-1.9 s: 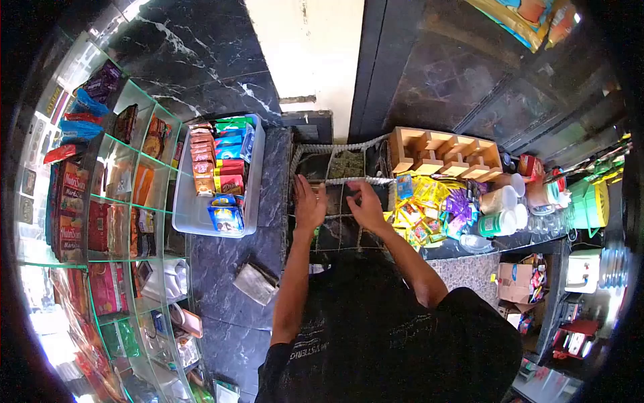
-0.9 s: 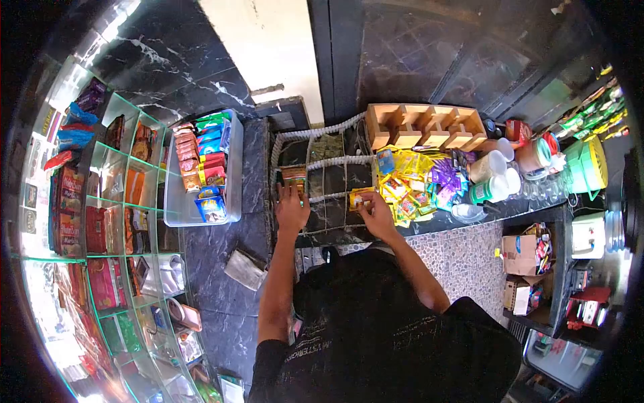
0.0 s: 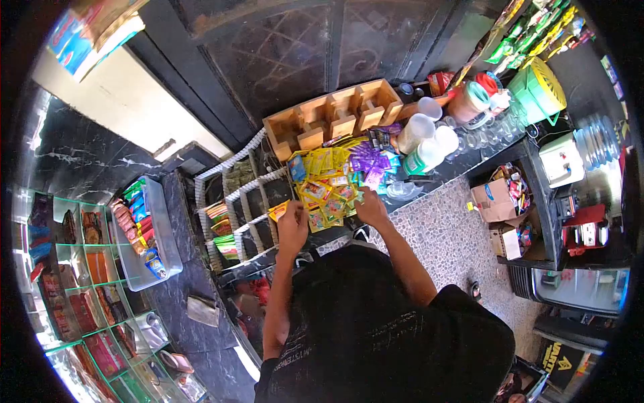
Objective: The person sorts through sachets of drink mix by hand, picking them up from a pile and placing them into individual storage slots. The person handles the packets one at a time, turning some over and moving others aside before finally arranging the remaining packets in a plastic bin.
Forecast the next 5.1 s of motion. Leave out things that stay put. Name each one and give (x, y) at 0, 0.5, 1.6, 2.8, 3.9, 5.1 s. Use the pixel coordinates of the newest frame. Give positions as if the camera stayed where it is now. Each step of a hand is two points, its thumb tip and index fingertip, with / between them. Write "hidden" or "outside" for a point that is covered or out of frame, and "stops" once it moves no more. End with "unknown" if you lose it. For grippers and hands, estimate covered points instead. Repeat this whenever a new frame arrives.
stack of teal NutriSari sachets: hidden hidden (363, 184) (361, 171) (319, 207) (292, 219)
left hand: (303, 207)/(300, 206) (324, 214)/(321, 216) (330, 214)/(327, 216) (328, 194)/(322, 190) (306, 209)/(312, 202) (284, 219)/(283, 207)
right hand: (353, 199)/(360, 189) (374, 189)/(374, 192) (373, 180)/(368, 186) (369, 180)/(367, 181) (339, 180)/(338, 171) (335, 202)/(337, 182)

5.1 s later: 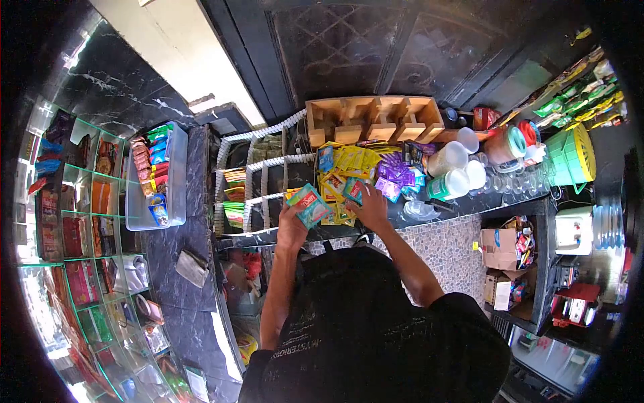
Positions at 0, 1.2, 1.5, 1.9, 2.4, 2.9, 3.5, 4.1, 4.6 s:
stack of teal NutriSari sachets: (309, 206) (331, 215) (332, 215) (339, 209) (337, 208) (321, 222) (310, 231) (291, 242) (254, 233)
left hand: (301, 204)/(304, 191) (319, 199)/(329, 197) (323, 200)/(330, 200) (328, 205)/(334, 205) (326, 204)/(335, 205) (304, 198)/(321, 193) (319, 220)/(320, 208) (307, 245)/(304, 227) (256, 232)/(262, 227)
right hand: (353, 203)/(361, 184) (344, 195)/(346, 173) (343, 200)/(341, 192) (350, 192)/(352, 183) (343, 197)/(344, 186) (328, 201)/(327, 196) (321, 244)/(299, 207) (299, 237)/(299, 231) (254, 226)/(259, 221)

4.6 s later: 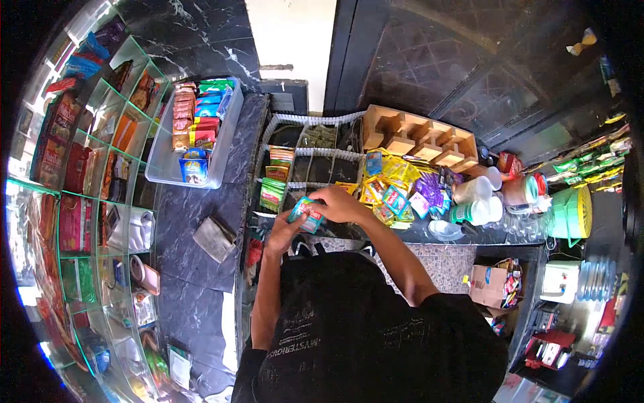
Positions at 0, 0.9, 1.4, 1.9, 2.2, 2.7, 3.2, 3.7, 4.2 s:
stack of teal NutriSari sachets: (307, 215) (261, 198) (264, 195) (272, 200) stops
stack of teal NutriSari sachets: (395, 201) (395, 201) (395, 201) (395, 201) (395, 201) (395, 201) (392, 199) (395, 204) (377, 203)
left hand: (305, 215)/(309, 212) (274, 217)/(262, 203) (288, 207)/(260, 190) (286, 201)/(265, 188) (285, 206)/(262, 194) (283, 207)/(255, 192) (299, 199)/(280, 185) (374, 196)/(370, 190) (374, 188)/(384, 187)
right hand: (310, 208)/(313, 204) (266, 195)/(268, 191) (272, 198)/(273, 195) (278, 203)/(276, 194) (299, 212)/(297, 204) (333, 215)/(332, 207) (386, 209)/(399, 193) (402, 207)/(403, 198) (398, 213)/(401, 188)

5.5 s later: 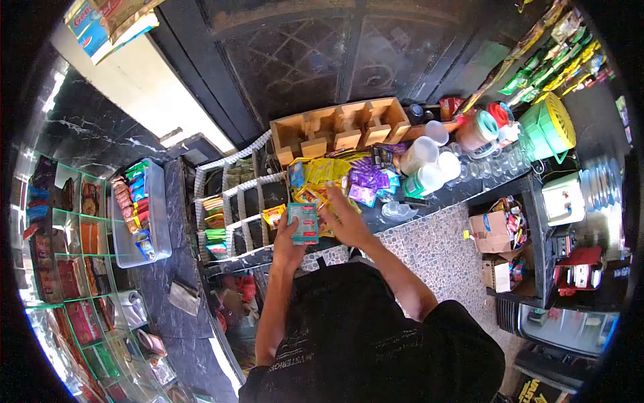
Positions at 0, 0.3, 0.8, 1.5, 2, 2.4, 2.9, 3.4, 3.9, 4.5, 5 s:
stack of teal NutriSari sachets: (303, 223) (307, 227) (307, 232) (313, 226) (320, 216) (312, 220) (318, 221) (312, 215) (310, 214) (315, 217) (309, 213)
purple sachet: (362, 194) (362, 194) (360, 194) (349, 198) stops
left hand: (297, 217)/(298, 206) (296, 218)/(305, 208) (301, 224)/(302, 210) (298, 219)/(308, 211) (305, 214)/(313, 208) (302, 213)/(310, 214) (308, 215)/(317, 214) (297, 205)/(310, 202) (294, 210)/(306, 207) (298, 210)/(308, 208) (296, 212)/(298, 200)
right hand: (323, 212)/(325, 190) (337, 207)/(339, 195) (369, 198)/(367, 199) (372, 194)/(366, 198) (332, 219)/(332, 217) (326, 224)/(333, 203) (332, 204)/(330, 193) (313, 231)/(306, 208) (328, 201)/(344, 173) (326, 210)/(331, 194) (326, 226)/(318, 218)

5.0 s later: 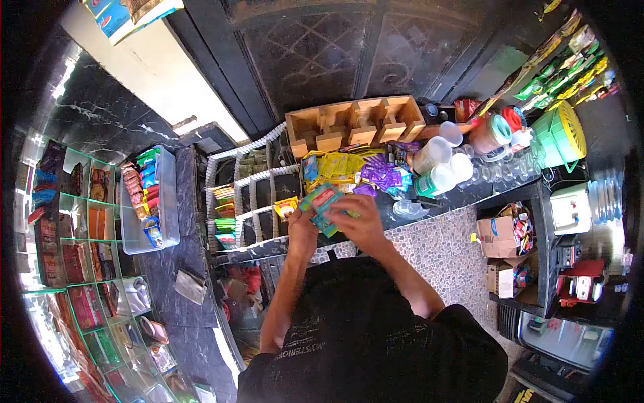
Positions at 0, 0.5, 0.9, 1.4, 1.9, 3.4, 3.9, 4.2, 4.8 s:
stack of teal NutriSari sachets: (323, 207) (313, 210) (323, 224) (321, 227) (288, 233) (221, 237) (228, 239) (231, 239) (239, 241)
left hand: (310, 205)/(312, 193) (300, 202)/(311, 197) (316, 209)/(320, 200) (317, 219)/(309, 213) (284, 235)/(285, 229) (225, 242)/(211, 234) (217, 234)/(208, 231) (217, 232)/(216, 231) (217, 225)/(221, 223)
right hand: (339, 220)/(332, 212) (326, 245)/(318, 226) (330, 243)/(315, 200) (325, 219)/(326, 213) (285, 234)/(296, 228) (226, 235)/(229, 232) (227, 236)/(233, 233) (230, 235)/(225, 220) (234, 252)/(229, 227)

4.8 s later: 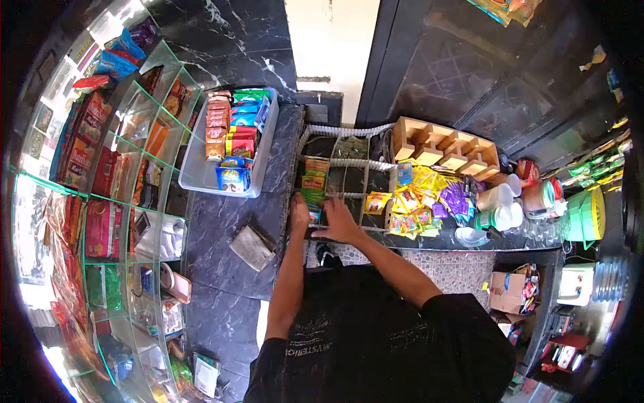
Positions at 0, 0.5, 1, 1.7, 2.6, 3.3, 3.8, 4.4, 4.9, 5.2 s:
bunch of blue sachets: (467, 212) (467, 212) (467, 212) (467, 212) (467, 212) (467, 212) (472, 209) (460, 204) (463, 196) (465, 190)
left hand: (300, 193)/(297, 194) (299, 190)/(303, 195) (302, 191)/(301, 194) (303, 191)/(301, 194) (380, 195)/(376, 187) (419, 206)/(419, 198) (427, 219)/(429, 210) (425, 220)/(425, 212) stops
right hand: (317, 227)/(325, 199) (315, 219)/(319, 199) (316, 215)/(319, 209) (335, 216)/(336, 203) (453, 208)/(452, 210) (463, 212)/(456, 224) (475, 207)/(466, 214) (452, 198)/(455, 202) (461, 189)/(466, 199) (464, 187)/(469, 191)

